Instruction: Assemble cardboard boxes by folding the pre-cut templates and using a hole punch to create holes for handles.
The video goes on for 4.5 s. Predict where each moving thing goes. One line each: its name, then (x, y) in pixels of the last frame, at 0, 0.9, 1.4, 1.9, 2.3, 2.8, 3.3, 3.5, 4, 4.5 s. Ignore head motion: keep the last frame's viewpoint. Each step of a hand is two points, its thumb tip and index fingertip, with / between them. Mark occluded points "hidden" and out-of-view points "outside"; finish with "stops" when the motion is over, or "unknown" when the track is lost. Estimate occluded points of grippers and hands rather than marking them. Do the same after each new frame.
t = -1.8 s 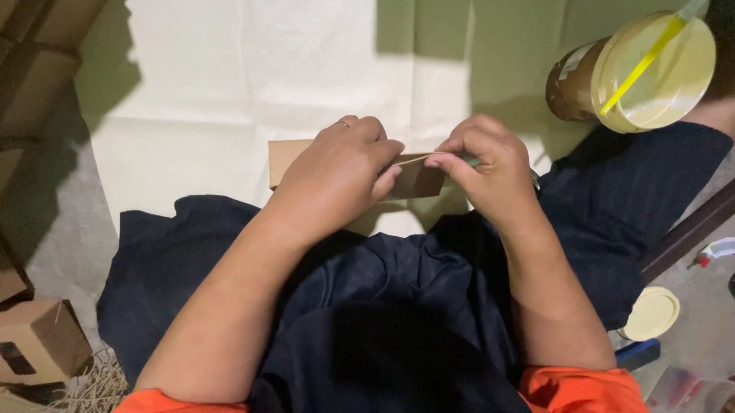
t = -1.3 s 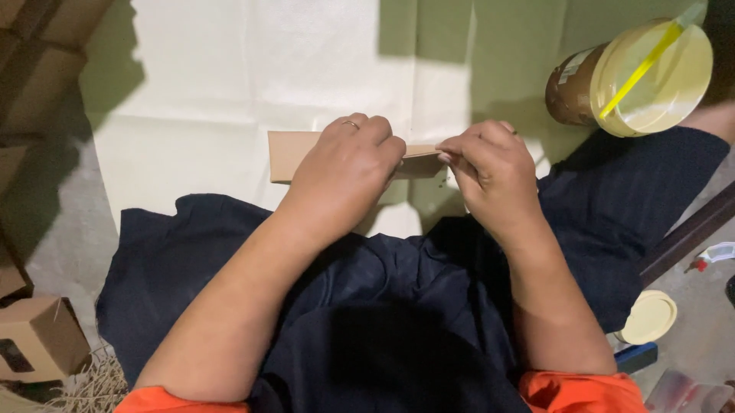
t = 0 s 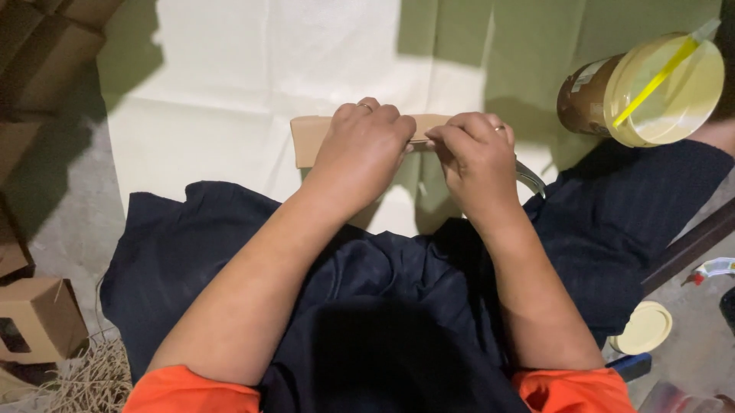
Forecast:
brown cardboard box with window: (385, 140) (386, 139) (388, 142) (425, 116) (456, 79) (461, 122) (453, 118) (450, 120) (456, 139) (448, 160)
left hand: (405, 144)/(403, 140) (406, 139)/(404, 142) (407, 136)/(410, 138) (398, 108)/(401, 111) (406, 101)/(392, 73) (418, 139)/(417, 127) (412, 128)/(405, 121) (415, 131)/(428, 91) (423, 153)/(423, 111) (417, 145)/(400, 143)
right hand: (430, 140)/(432, 136) (424, 138)/(426, 138) (444, 138)/(442, 131) (572, 108)/(627, 64) (488, 143)/(527, 78) (461, 157)/(477, 141) (453, 137)/(460, 127) (455, 139)/(466, 108) (476, 146)/(478, 125) (472, 151)/(462, 136)

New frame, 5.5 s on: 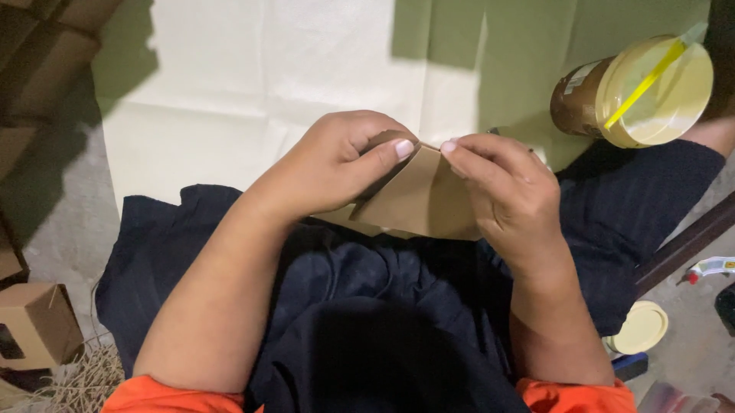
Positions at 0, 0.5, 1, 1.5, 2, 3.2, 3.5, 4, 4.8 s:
brown cardboard box with window: (419, 195) (431, 201) (440, 192) (456, 191) (454, 191) (412, 186) (414, 193) (415, 191) (408, 208)
left hand: (408, 144)/(411, 163) (406, 141)/(405, 166) (434, 178)/(437, 172) (441, 203)/(440, 186) (440, 191)/(428, 185) (400, 157)/(411, 140) (406, 160)/(410, 159) (416, 145)/(413, 161) (387, 158)/(426, 146)
right hand: (465, 159)/(448, 151) (476, 150)/(446, 145) (462, 176)/(457, 151) (471, 178)/(454, 178) (463, 175)/(463, 179) (448, 149)/(453, 128) (453, 160)/(451, 145) (452, 157)/(445, 141) (440, 162)/(436, 145)

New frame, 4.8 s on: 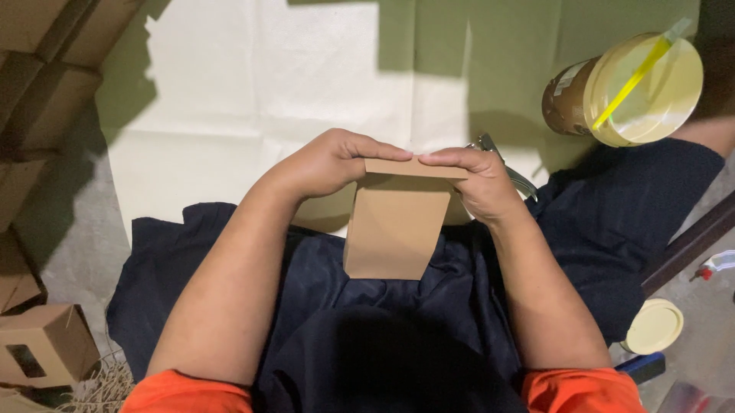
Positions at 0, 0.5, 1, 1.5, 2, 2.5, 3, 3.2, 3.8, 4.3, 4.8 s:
brown cardboard box with window: (400, 218) (397, 221) (397, 218) (393, 164) (400, 135) (391, 77) (375, 61) (352, 65) (350, 62) (264, 58) (292, 57)
metal hole punch pliers: (496, 161) (496, 161) (496, 161) (496, 161) (496, 161) (496, 161) (496, 161) (496, 161) (487, 171) (484, 175) (501, 166)
left hand: (374, 171)/(412, 157) (391, 187)/(408, 158) (389, 176)/(398, 162) (403, 203)/(425, 182) (387, 186)/(415, 176) (418, 184)/(429, 191) (407, 186)/(388, 137) (412, 172)/(403, 159) (399, 135)/(369, 126) (334, 101)/(309, 75) (346, 100)/(326, 78)
right hand: (430, 171)/(425, 155) (449, 190)/(423, 154) (430, 169)/(430, 161) (453, 188)/(450, 164) (496, 158)/(474, 162) (489, 160)/(488, 177) (463, 170)/(461, 172) (430, 171)/(424, 178) (461, 159)/(466, 150) (482, 203)/(505, 174) (497, 200)/(517, 191)

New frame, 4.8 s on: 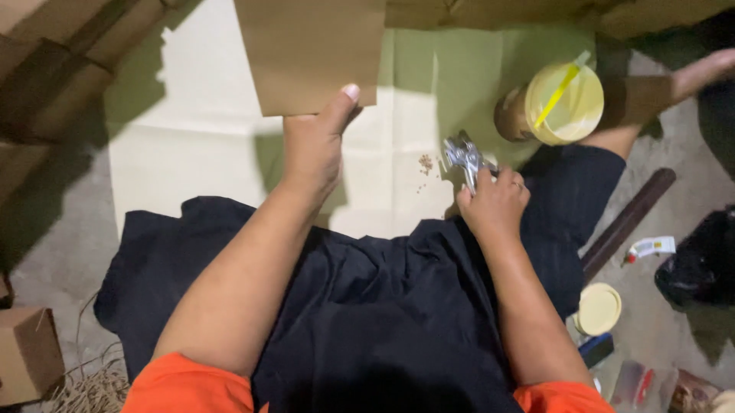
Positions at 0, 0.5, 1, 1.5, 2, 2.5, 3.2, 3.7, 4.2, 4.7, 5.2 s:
brown cardboard box with window: (314, 52) (310, 59) (316, 63) (323, 62) (325, 60) (326, 63) (315, 61) (309, 58) (316, 66) (326, 67) (320, 54)
metal hole punch pliers: (469, 161) (469, 159) (471, 155) (471, 155) (471, 155) (471, 155) (467, 153) (475, 153) (404, 145) (386, 149) (388, 148)
left hand: (357, 85)/(337, 72) (357, 89)/(338, 77) (353, 96)/(343, 78) (356, 95)/(353, 95) (357, 93)/(355, 94) (358, 95)/(354, 98) (351, 91)/(343, 79) (346, 87)/(336, 75) (366, 101)/(357, 97) (373, 110)/(357, 99) (381, 109)/(366, 97)
right hand: (467, 193)/(482, 183) (455, 187)/(480, 168) (446, 216)/(444, 218) (447, 172)/(442, 167) (425, 191)/(421, 188) (452, 167)/(441, 148) (453, 171)/(487, 141) (477, 177)/(477, 180) (397, 196)/(395, 159) (380, 185)/(374, 161) (380, 183)/(375, 162)

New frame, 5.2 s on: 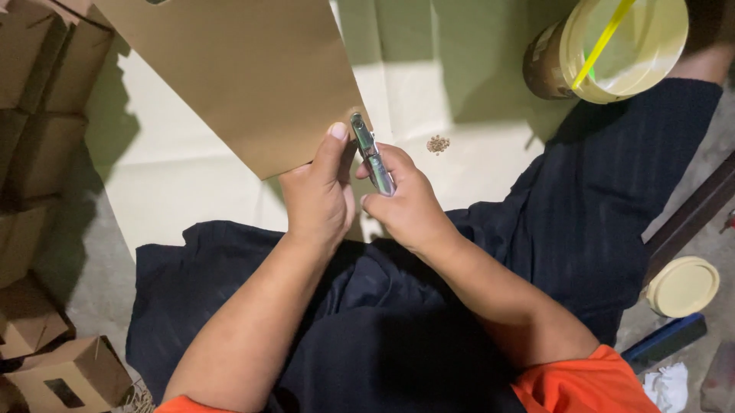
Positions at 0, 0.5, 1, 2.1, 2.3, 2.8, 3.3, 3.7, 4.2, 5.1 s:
brown cardboard box with window: (253, 69) (248, 61) (248, 57) (255, 61) (258, 61) (334, 73) (320, 60) (300, 56) (300, 57) (385, 63)
metal hole punch pliers: (372, 155) (378, 159) (379, 158) (380, 160) (384, 162) (401, 183) (403, 196) (414, 189) (459, 135) (479, 124)
left hand: (345, 120)/(327, 105) (353, 128)/(333, 107) (355, 130)/(331, 104) (352, 129)/(328, 102) (355, 129)/(333, 107) (394, 140)/(372, 141) (374, 117)/(355, 123) (365, 122)/(347, 114) (360, 122)/(341, 111) (383, 137)/(374, 127)
right hand: (369, 197)/(360, 173) (372, 198)/(364, 172) (375, 195)/(375, 180) (367, 191)/(369, 176) (370, 190)/(386, 171) (384, 208)/(385, 183) (385, 232)/(387, 212) (416, 208)/(386, 186) (449, 157)/(477, 111) (429, 139)/(431, 141)

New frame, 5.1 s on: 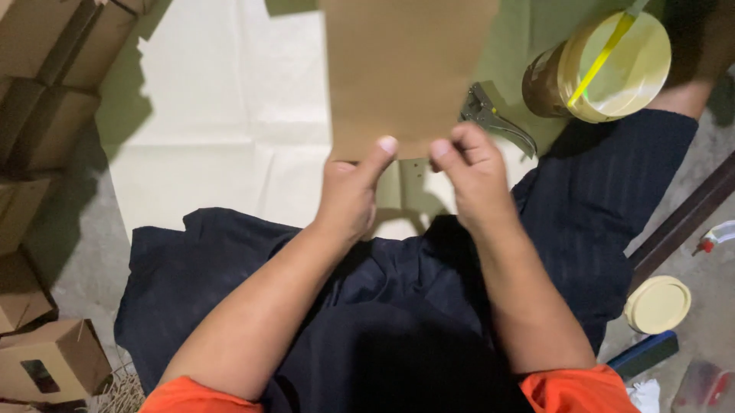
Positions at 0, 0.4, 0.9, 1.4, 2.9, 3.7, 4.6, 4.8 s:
brown cardboard box with window: (402, 69) (435, 70) (443, 67) (427, 63) (411, 64) (430, 67) (438, 65) (446, 65)
metal hole punch pliers: (488, 117) (488, 117) (488, 117) (488, 117) (395, 175) (397, 176) (401, 184) (403, 188)
left hand: (397, 136)/(386, 128) (399, 141)/(392, 140) (403, 142)/(397, 147) (395, 136)/(386, 129) (381, 121)/(377, 116) (397, 132)/(395, 125) (407, 144)/(403, 141) (406, 149)/(402, 145)
right hand: (437, 143)/(438, 146) (425, 148)/(421, 144) (420, 146)/(424, 142) (465, 137)/(456, 148) (415, 215)/(408, 191) (419, 212)/(412, 191) (400, 214)/(406, 188) (406, 212)/(408, 196)

